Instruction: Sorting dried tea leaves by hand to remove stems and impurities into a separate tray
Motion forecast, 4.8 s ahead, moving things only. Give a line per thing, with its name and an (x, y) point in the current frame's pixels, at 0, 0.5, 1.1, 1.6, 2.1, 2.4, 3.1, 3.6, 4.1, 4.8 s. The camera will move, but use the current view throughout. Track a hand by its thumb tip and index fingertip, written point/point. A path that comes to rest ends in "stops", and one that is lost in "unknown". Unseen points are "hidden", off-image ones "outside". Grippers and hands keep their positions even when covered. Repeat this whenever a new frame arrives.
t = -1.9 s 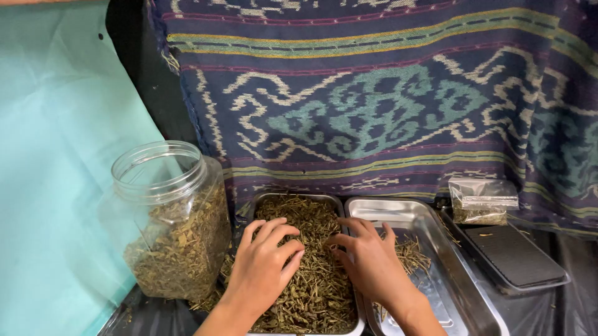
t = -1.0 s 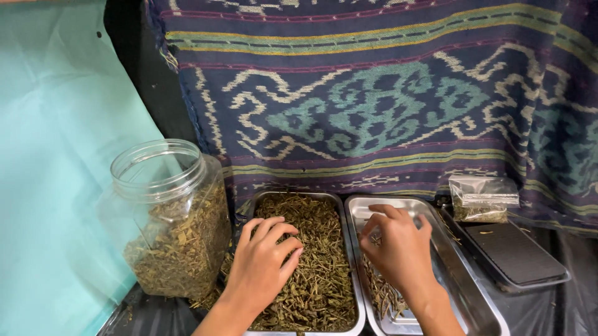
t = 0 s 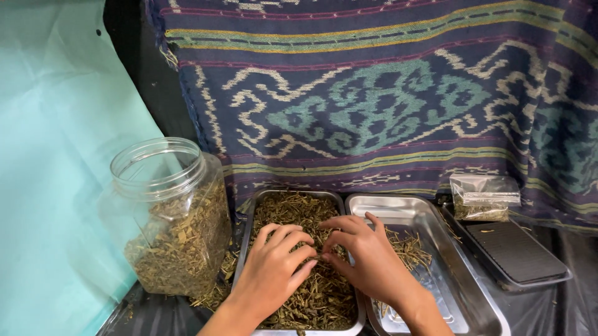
small dried tea leaf: hidden hidden hidden hidden hidden hidden (322, 238) (309, 221) (165, 154) hidden
left hand: (315, 264)/(314, 256) (301, 246)/(305, 237) (135, 143)/(142, 142) (285, 184)/(289, 173) (300, 223)/(304, 214) (307, 233)/(310, 225) (320, 243)/(320, 232) (309, 221)/(314, 213) (159, 160)/(162, 168) (286, 291)/(272, 255)
right hand: (324, 257)/(326, 255) (326, 258)/(328, 255) (325, 261)/(324, 256) (328, 262)/(314, 246) (319, 266)/(315, 258) (321, 263)/(320, 256) (328, 243)/(325, 239) (331, 242)/(328, 238) (330, 245)/(328, 241) (325, 251)/(324, 246)

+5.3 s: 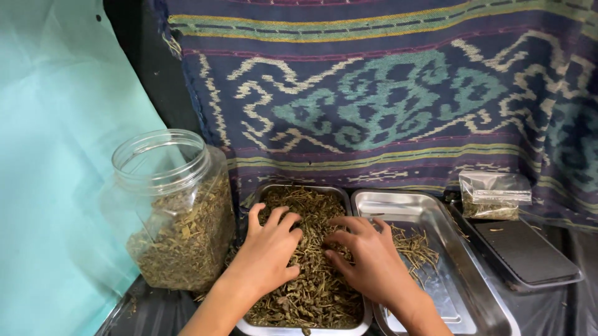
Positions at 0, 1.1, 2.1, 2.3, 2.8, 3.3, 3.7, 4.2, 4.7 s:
thin dried tea stem: hidden hidden (321, 239) (323, 241) (323, 235) (354, 222) hidden hidden hidden
left hand: (297, 270)/(297, 237) (322, 260)/(308, 238) (313, 245)/(312, 237) (314, 244)/(312, 237) (303, 235)/(303, 231) (303, 237)/(305, 232) (298, 231)/(298, 230) stops
right hand: (327, 254)/(326, 244) (335, 246)/(332, 243) (328, 245)/(326, 239) (330, 244)/(330, 240) (336, 240)/(337, 236) (359, 229)/(363, 226) (380, 229)/(382, 228) (317, 261)/(308, 238) (311, 268)/(314, 260)

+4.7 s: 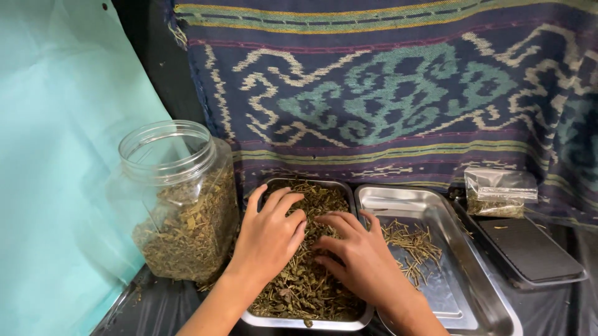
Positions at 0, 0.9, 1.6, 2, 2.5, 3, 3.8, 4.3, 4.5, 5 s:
left hand: (303, 223)/(303, 218) (315, 233)/(318, 222) (314, 237)/(317, 230) (295, 221)/(294, 215) (315, 279)/(271, 250) (311, 254)/(303, 240) (298, 259)/(294, 242) (309, 230)/(309, 225) (307, 237)/(307, 233) (322, 240)/(319, 232)
right hand: (315, 259)/(317, 251) (334, 238)/(332, 228) (332, 239)/(331, 236) (372, 218)/(375, 217) (368, 223)/(367, 215) (355, 232)/(355, 221) (346, 239)/(344, 226) (334, 251)/(331, 238) (328, 256)/(326, 247) (335, 241)/(335, 241)

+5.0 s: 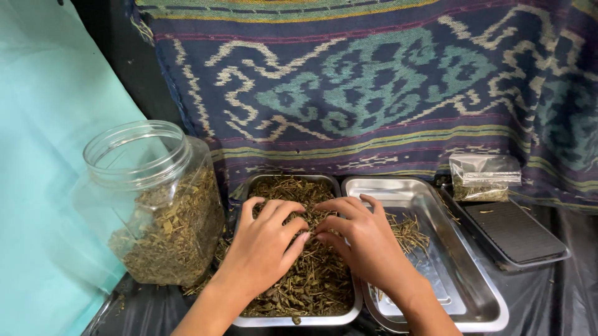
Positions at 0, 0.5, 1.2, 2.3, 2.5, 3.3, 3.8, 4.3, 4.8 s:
thin dried tea stem: hidden hidden hidden hidden hidden (310, 234) (330, 219) (367, 201) hidden
left hand: (307, 236)/(304, 229) (310, 240)/(305, 233) (297, 233)/(298, 226) (287, 227)/(286, 226) (291, 229)/(290, 223) (309, 241)/(305, 230) (296, 230)/(297, 221) (295, 228)/(293, 225) (295, 229)/(293, 224)
right hand: (320, 237)/(320, 237) (317, 237)/(318, 235) (365, 202)/(367, 199) (346, 220)/(346, 213) (304, 264)/(302, 240) (317, 238)/(316, 234) (338, 222)/(336, 215) (380, 207)/(375, 205) (371, 232)/(364, 226)

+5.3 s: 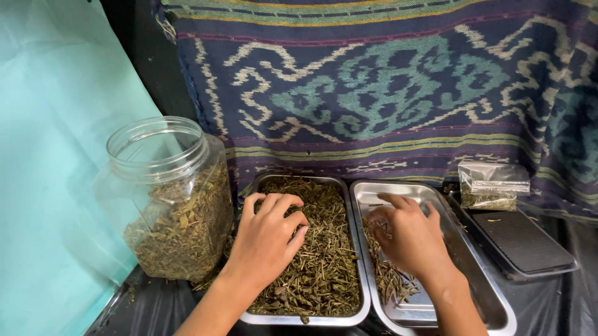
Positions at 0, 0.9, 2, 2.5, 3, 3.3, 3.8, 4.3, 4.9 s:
left hand: (306, 228)/(304, 225) (305, 228)/(303, 223) (307, 232)/(303, 229) (313, 239)/(309, 231) (312, 241)/(307, 234) (308, 236)/(312, 227) (314, 243)/(315, 225) (315, 240)/(313, 230) (310, 237)/(311, 232)
right hand: (376, 229)/(368, 221) (316, 260)/(313, 244) (332, 236)/(331, 234) (325, 242)/(328, 242) (315, 251)/(320, 242) (320, 242)/(325, 238) (322, 235)/(322, 234) (327, 237)/(325, 232) (386, 218)/(385, 219)

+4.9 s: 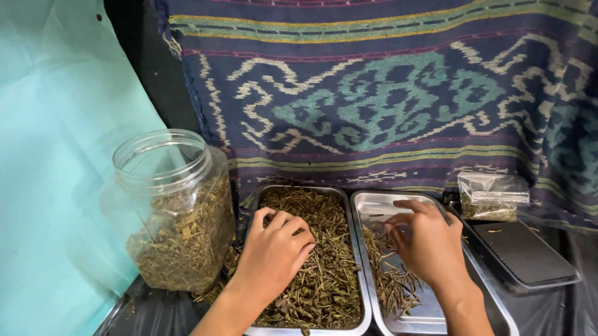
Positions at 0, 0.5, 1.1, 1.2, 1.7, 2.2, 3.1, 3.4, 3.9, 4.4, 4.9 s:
left hand: (311, 248)/(312, 242) (317, 251)/(314, 243) (304, 246)/(305, 236) (302, 243)/(302, 236) (297, 232)/(294, 228) (305, 239)/(306, 228) (315, 247)/(313, 236) (317, 248)/(315, 237) (310, 238)/(309, 230) (299, 233)/(298, 224) (305, 220)/(301, 220)
right hand: (387, 228)/(386, 229) (332, 247)/(330, 237) (363, 229)/(362, 221) (375, 221)/(375, 216) (317, 275)/(312, 259) (318, 263)/(321, 258) (323, 250)/(322, 243) (326, 246)/(323, 242) (331, 239)/(330, 235) (320, 217)/(320, 214) (339, 233)/(341, 228)

